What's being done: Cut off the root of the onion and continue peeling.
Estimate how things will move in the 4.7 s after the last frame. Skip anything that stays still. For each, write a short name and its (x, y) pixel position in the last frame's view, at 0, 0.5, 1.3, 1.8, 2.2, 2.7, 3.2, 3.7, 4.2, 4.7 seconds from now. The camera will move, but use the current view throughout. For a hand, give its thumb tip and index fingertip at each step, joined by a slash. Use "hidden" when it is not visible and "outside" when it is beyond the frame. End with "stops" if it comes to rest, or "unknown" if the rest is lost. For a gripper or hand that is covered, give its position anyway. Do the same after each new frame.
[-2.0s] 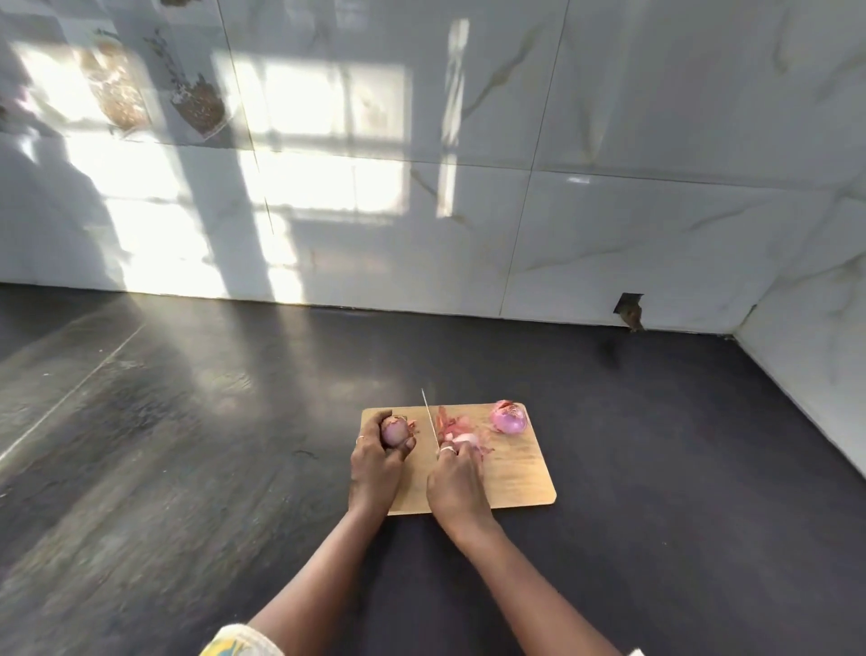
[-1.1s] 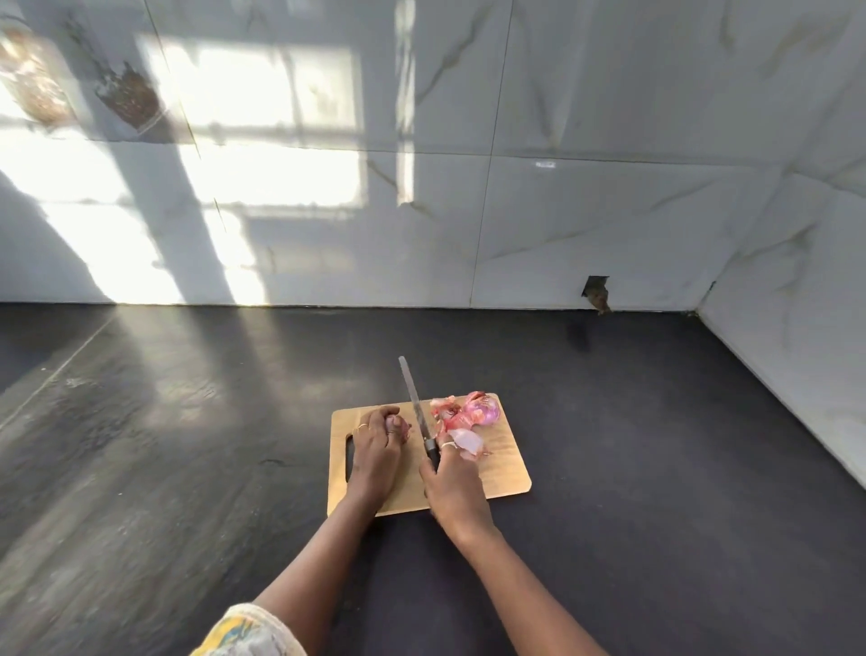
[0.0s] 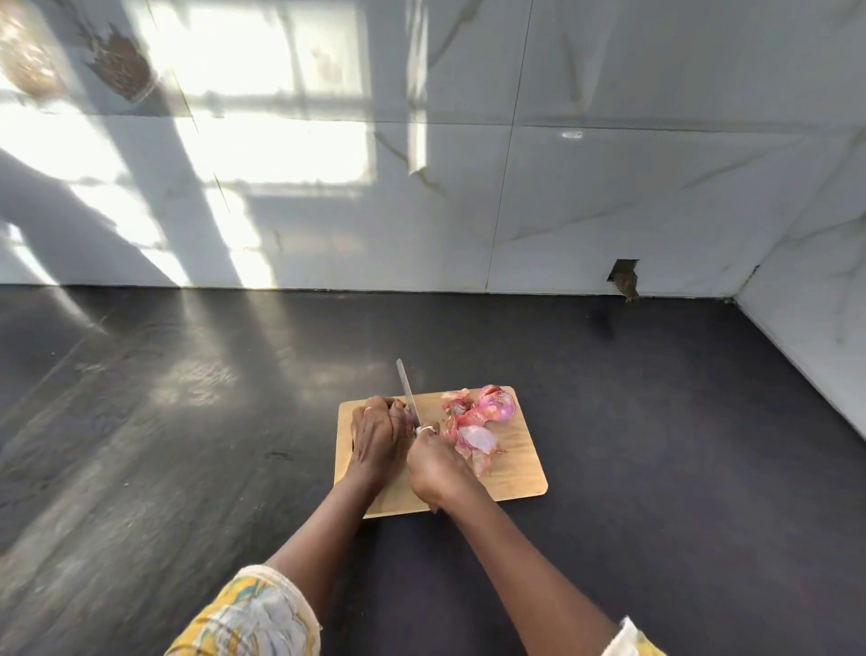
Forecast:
black-handled kitchen knife: (417, 423) (417, 424) (420, 446) (419, 454) (422, 449) (412, 424) (421, 431) (430, 430) (443, 415) (424, 433)
left hand: (394, 402)/(398, 413) (395, 397)/(401, 414) (387, 400)/(393, 409) (401, 402)/(400, 403) (402, 427)/(410, 399) (397, 416)/(398, 395) (391, 407)/(394, 389) (399, 408)/(404, 396) (421, 428)/(415, 396) (406, 427)/(408, 375)
right hand: (433, 461)/(429, 432) (427, 456)/(426, 435) (435, 472)/(428, 461) (427, 486)/(423, 470) (431, 470)/(423, 470) (427, 445)/(423, 434) (432, 452)/(430, 444) (440, 452)/(435, 446) (448, 432)/(450, 432) (424, 440)/(430, 446)

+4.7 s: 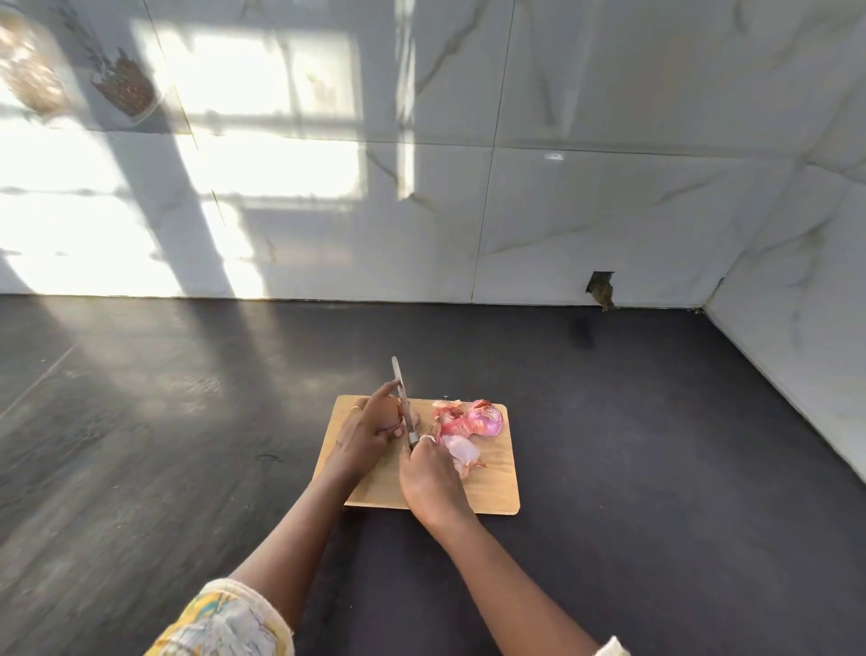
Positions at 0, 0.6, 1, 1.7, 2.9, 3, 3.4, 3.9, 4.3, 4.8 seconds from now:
black-handled kitchen knife: (411, 433) (406, 431) (403, 427) (399, 416) (400, 430) (403, 428) (410, 425) (436, 407) (408, 420) (409, 419)
small red onion: (398, 417) (389, 414) (385, 412) (385, 410) (388, 443) (388, 443) (393, 434) (388, 410) (388, 404) (391, 400)
left hand: (394, 428)/(396, 378) (390, 429)/(381, 392) (381, 418)/(385, 392) (393, 416)/(390, 401) (374, 404)/(376, 383) (379, 403)/(383, 391) (399, 424)/(399, 418) (385, 420)/(391, 392) (388, 411)/(387, 385) (396, 409)/(399, 402)
right hand: (412, 438)/(417, 446) (406, 438)/(410, 446) (414, 442)/(420, 418) (410, 449)/(421, 414) (417, 472)/(395, 449) (421, 463)/(399, 444) (414, 438)/(408, 426) (430, 414)/(429, 424) (413, 430)/(411, 427) (420, 440)/(417, 418)

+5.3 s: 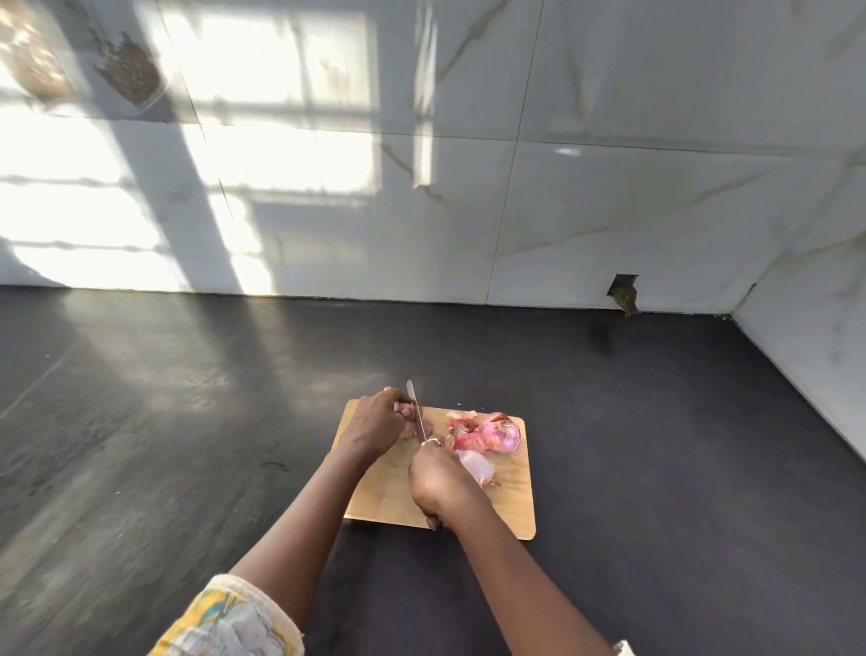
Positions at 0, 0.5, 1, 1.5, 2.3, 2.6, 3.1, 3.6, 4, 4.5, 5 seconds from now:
black-handled kitchen knife: (424, 438) (415, 431) (416, 442) (420, 435) (417, 455) (430, 449) (446, 444) (419, 459) (419, 455) (421, 470) (421, 470)
small red onion: (406, 411) (401, 409) (402, 409) (405, 411) (397, 414) (394, 415) (385, 422) (386, 419) (396, 417) (421, 418) (427, 426)
left hand: (399, 404)/(412, 400) (395, 404)/(403, 402) (394, 403)/(406, 398) (394, 425)/(404, 408) (389, 418)/(395, 393) (398, 424)/(391, 397) (393, 424)/(381, 412) (406, 429)/(378, 394) (415, 429)/(395, 393) (422, 431)/(426, 401) (408, 413)/(411, 410)
right hand: (437, 484)/(438, 449) (419, 462)/(427, 421) (427, 472)/(420, 455) (431, 459)/(424, 453) (431, 481)/(424, 468) (439, 474)/(433, 466) (450, 464)/(447, 459) (433, 482)/(441, 454) (433, 470)/(430, 463) (410, 449)/(414, 404) (423, 449)/(427, 409)

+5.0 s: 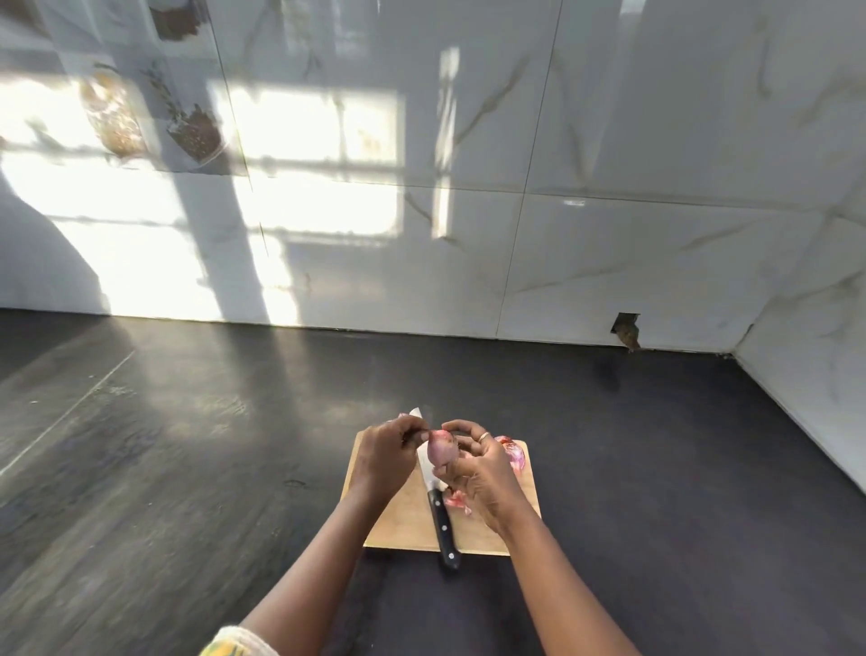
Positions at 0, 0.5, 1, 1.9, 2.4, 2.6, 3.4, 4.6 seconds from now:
small red onion: (441, 446) (457, 455) (474, 445) (469, 438) (470, 440) (477, 438) (477, 446) (481, 444)
left hand: (423, 436)/(426, 432) (414, 423)/(423, 431) (414, 440)/(422, 430) (451, 439)/(451, 423) (427, 425)/(431, 430) (428, 437)/(429, 441) (449, 441)/(450, 435) (457, 441)/(453, 432)
right hand: (437, 469)/(441, 432) (460, 473)/(455, 439) (457, 461)/(457, 428) (442, 464)/(457, 425) (450, 461)/(470, 424) (462, 460)/(473, 427) (469, 477)/(483, 426) (468, 461)/(477, 428)

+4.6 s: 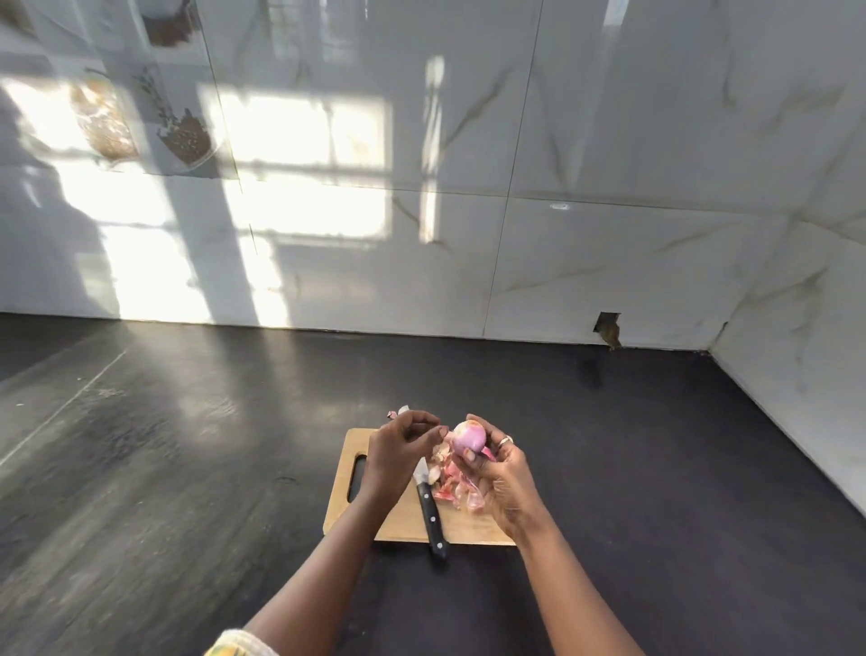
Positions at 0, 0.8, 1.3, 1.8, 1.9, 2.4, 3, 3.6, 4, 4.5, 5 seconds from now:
left hand: (445, 435)/(440, 427) (460, 455)/(453, 444) (447, 455)/(445, 441) (435, 448)/(437, 443) (432, 446)/(434, 441) (446, 439)/(449, 423) (457, 439)/(449, 428) (453, 432)/(455, 425) (442, 432)/(450, 422) (456, 431)/(455, 412) (451, 428)/(448, 413)
right hand: (455, 454)/(463, 422) (453, 470)/(464, 430) (450, 471)/(458, 431) (448, 464)/(457, 426) (453, 465)/(459, 424) (458, 460)/(466, 422) (458, 454)/(461, 417) (459, 449)/(469, 412) (452, 450)/(469, 411) (457, 447)/(468, 410) (461, 454)/(469, 413)

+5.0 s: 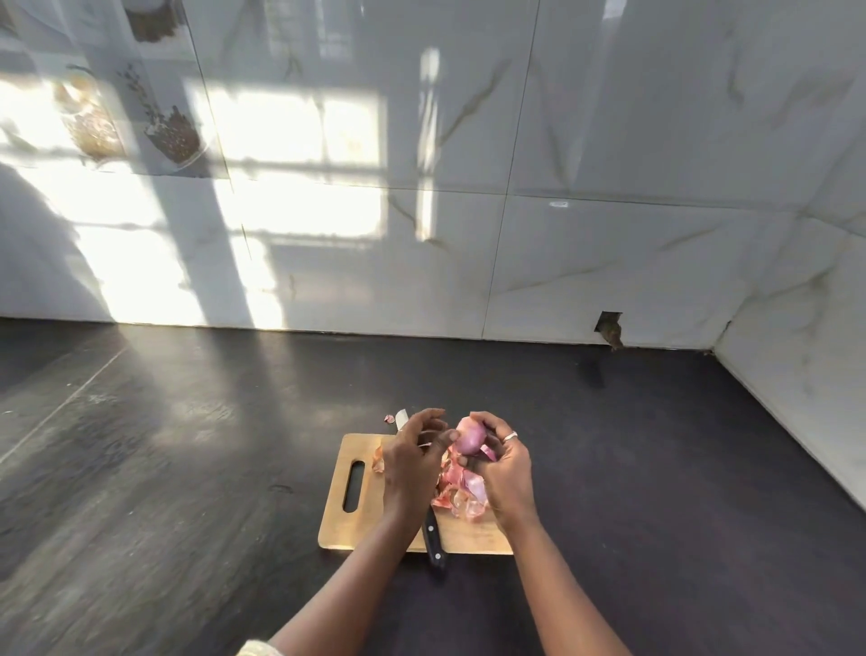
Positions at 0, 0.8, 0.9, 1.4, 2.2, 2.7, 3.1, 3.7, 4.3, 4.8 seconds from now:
small red onion: (470, 436) (477, 441) (482, 437) (478, 442) (454, 449) (447, 449) (450, 450) (422, 445) stops
small red onion: hidden hidden hidden hidden hidden hidden hidden (493, 459) (485, 451) (487, 434)
left hand: (449, 434)/(445, 418) (442, 437)/(448, 431) (444, 439)/(447, 429) (452, 450)/(449, 443) (467, 478)/(457, 433) (451, 471)/(436, 415) (456, 475)/(437, 415) (436, 466)/(423, 428) (442, 469)/(426, 430) (446, 461)/(429, 428)
right hand: (459, 461)/(467, 418) (464, 468)/(477, 425) (465, 463)/(482, 423) (466, 471)/(479, 429) (478, 441)/(471, 426) (462, 454)/(459, 433) (439, 477)/(450, 437) (519, 436)/(514, 434) (474, 462)/(482, 430) (476, 434)/(486, 429)

